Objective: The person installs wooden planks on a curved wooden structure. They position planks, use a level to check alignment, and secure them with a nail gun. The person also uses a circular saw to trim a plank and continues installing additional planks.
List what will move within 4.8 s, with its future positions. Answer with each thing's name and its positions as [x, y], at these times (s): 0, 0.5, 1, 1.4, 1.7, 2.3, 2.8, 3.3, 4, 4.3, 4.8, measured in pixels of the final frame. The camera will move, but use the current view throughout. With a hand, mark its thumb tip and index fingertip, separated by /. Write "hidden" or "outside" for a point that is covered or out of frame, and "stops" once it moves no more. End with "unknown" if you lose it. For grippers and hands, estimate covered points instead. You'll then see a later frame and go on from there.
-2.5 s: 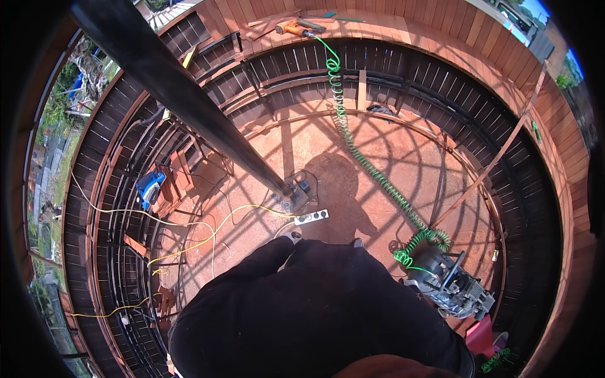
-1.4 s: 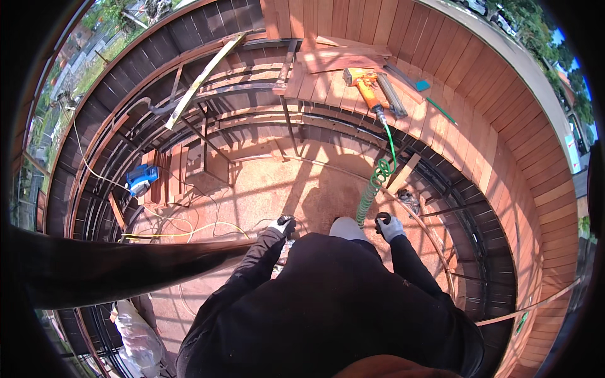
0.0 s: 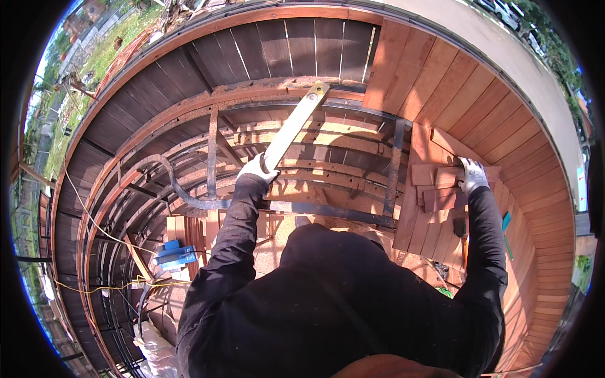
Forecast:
yellow spirit level: [294, 127] [239, 135] [233, 156] stops
short reddish wooden plank: [458, 148] [458, 151] [433, 115] [398, 130] [406, 125] [365, 115] [334, 66] [362, 58] stops
left hand: [277, 172]/[260, 152] [242, 180]/[228, 173] [283, 149]/[271, 133] [350, 176]/[355, 168] [347, 169]/[351, 163] [280, 109]/[287, 104] [325, 54]/[322, 47] [361, 49]/[359, 42] [365, 57]/[364, 52] [367, 58]/[365, 53] [326, 109]/[323, 101]
right hand: [461, 184]/[461, 161] [470, 179]/[471, 167] [443, 121]/[441, 110] [413, 119]/[410, 109] [428, 120]/[430, 107] [428, 131]/[423, 121] [383, 164]/[390, 148] [370, 186]/[376, 171] [371, 183]/[378, 172] [370, 183]/[378, 172] [406, 45]/[411, 25]

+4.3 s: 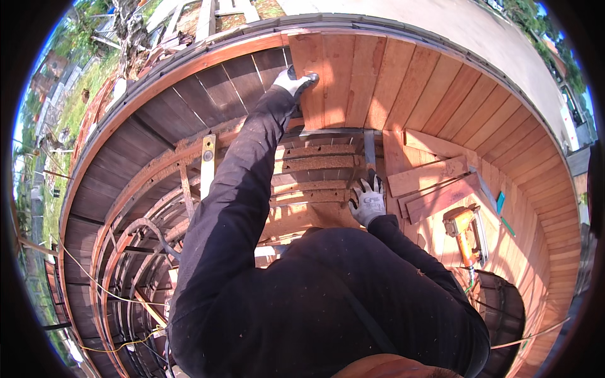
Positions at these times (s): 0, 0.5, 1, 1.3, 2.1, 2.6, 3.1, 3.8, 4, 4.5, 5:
yellow spirit level: [208, 166] [208, 166] [207, 194] [198, 181] [182, 153] [183, 188] [185, 220] [199, 216] [199, 216] [184, 187] [141, 158]
short reddish wooden plank: [308, 81] [309, 83] [312, 82] [313, 81] [312, 82] [312, 82] [291, 96] [439, 150] [409, 149] stops
left hand: [316, 76]/[314, 71] [290, 138]/[285, 130] [213, 205]/[198, 201] [219, 203]/[200, 195] [199, 187]/[180, 183] [197, 210]/[177, 204] [203, 195]/[180, 188] [298, 181]/[299, 170] [309, 175]/[311, 163] [206, 210]/[176, 199] [174, 196]/[165, 198]
right hand: [351, 203]/[357, 189] [353, 57]/[353, 30] [328, 40]/[323, 19] [327, 40]/[323, 20] [352, 42]/[346, 21] [337, 44]/[331, 19] [294, 74]/[287, 54] [484, 164]/[484, 159] [492, 178]/[493, 173] [447, 196]/[448, 188] [423, 176]/[425, 165]

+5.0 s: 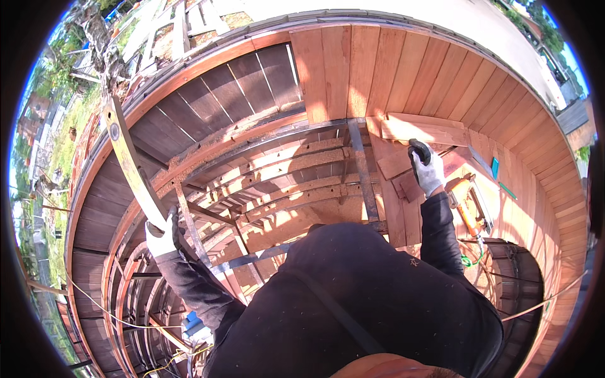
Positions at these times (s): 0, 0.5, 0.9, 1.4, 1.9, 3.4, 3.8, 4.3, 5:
yellow spirit level: [135, 175] [232, 48] [259, 34] [278, 26] [275, 27] [275, 26] [280, 32] stops
left hand: [172, 210]/[163, 214] [252, 52]/[233, 39] [279, 39]/[257, 28] [302, 62]/[283, 55] [304, 75]/[293, 69] stops
right hand: [412, 154]/[412, 143] [375, 95]/[376, 76] [354, 51]/[354, 24] [324, 50]/[315, 22] [326, 57]/[314, 24] stops

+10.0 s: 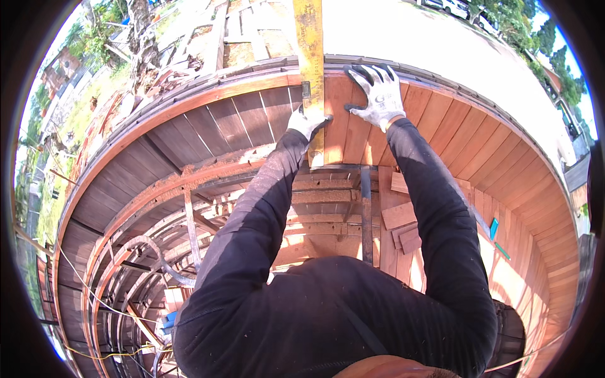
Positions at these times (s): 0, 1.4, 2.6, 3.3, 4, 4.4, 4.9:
yellow spirit level: [312, 74] [311, 70] [310, 77] [310, 78] [310, 78] [315, 72] [294, 69]
left hand: [332, 117]/[321, 109] [330, 116]/[323, 112] [330, 117]/[319, 108] [329, 118]/[320, 111] [331, 117]/[320, 109] [332, 117]/[321, 107] [319, 115]/[310, 110]

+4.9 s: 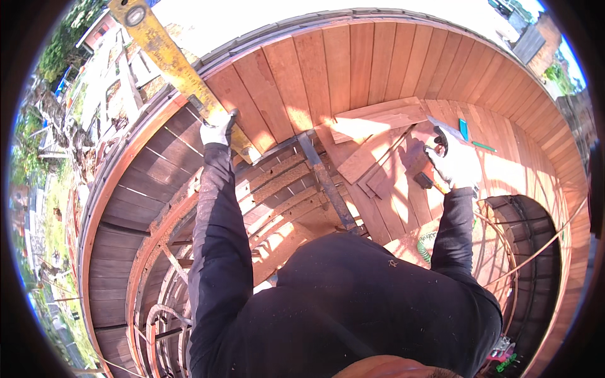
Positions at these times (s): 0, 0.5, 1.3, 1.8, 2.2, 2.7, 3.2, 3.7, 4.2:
yellow spirit level: [189, 85] [203, 86] [210, 98] [214, 86] [211, 73] [205, 73] [207, 73] [212, 72] [213, 84]
orange pneumatic nail gun: [433, 177] [441, 174] [462, 142] [347, 94] [260, 101] [257, 102] [257, 103] [247, 108] [278, 134]
left hand: [233, 112]/[223, 113] [238, 108]/[228, 108] [238, 109]/[228, 108] [244, 105]/[234, 105] stops
right hand: [424, 151]/[436, 126] [442, 194]/[452, 168] [452, 157]/[460, 149] [348, 120]/[346, 107] [279, 117]/[275, 90] [273, 116]/[269, 92] [274, 117]/[272, 91] [267, 120]/[260, 95] [299, 140]/[292, 115]

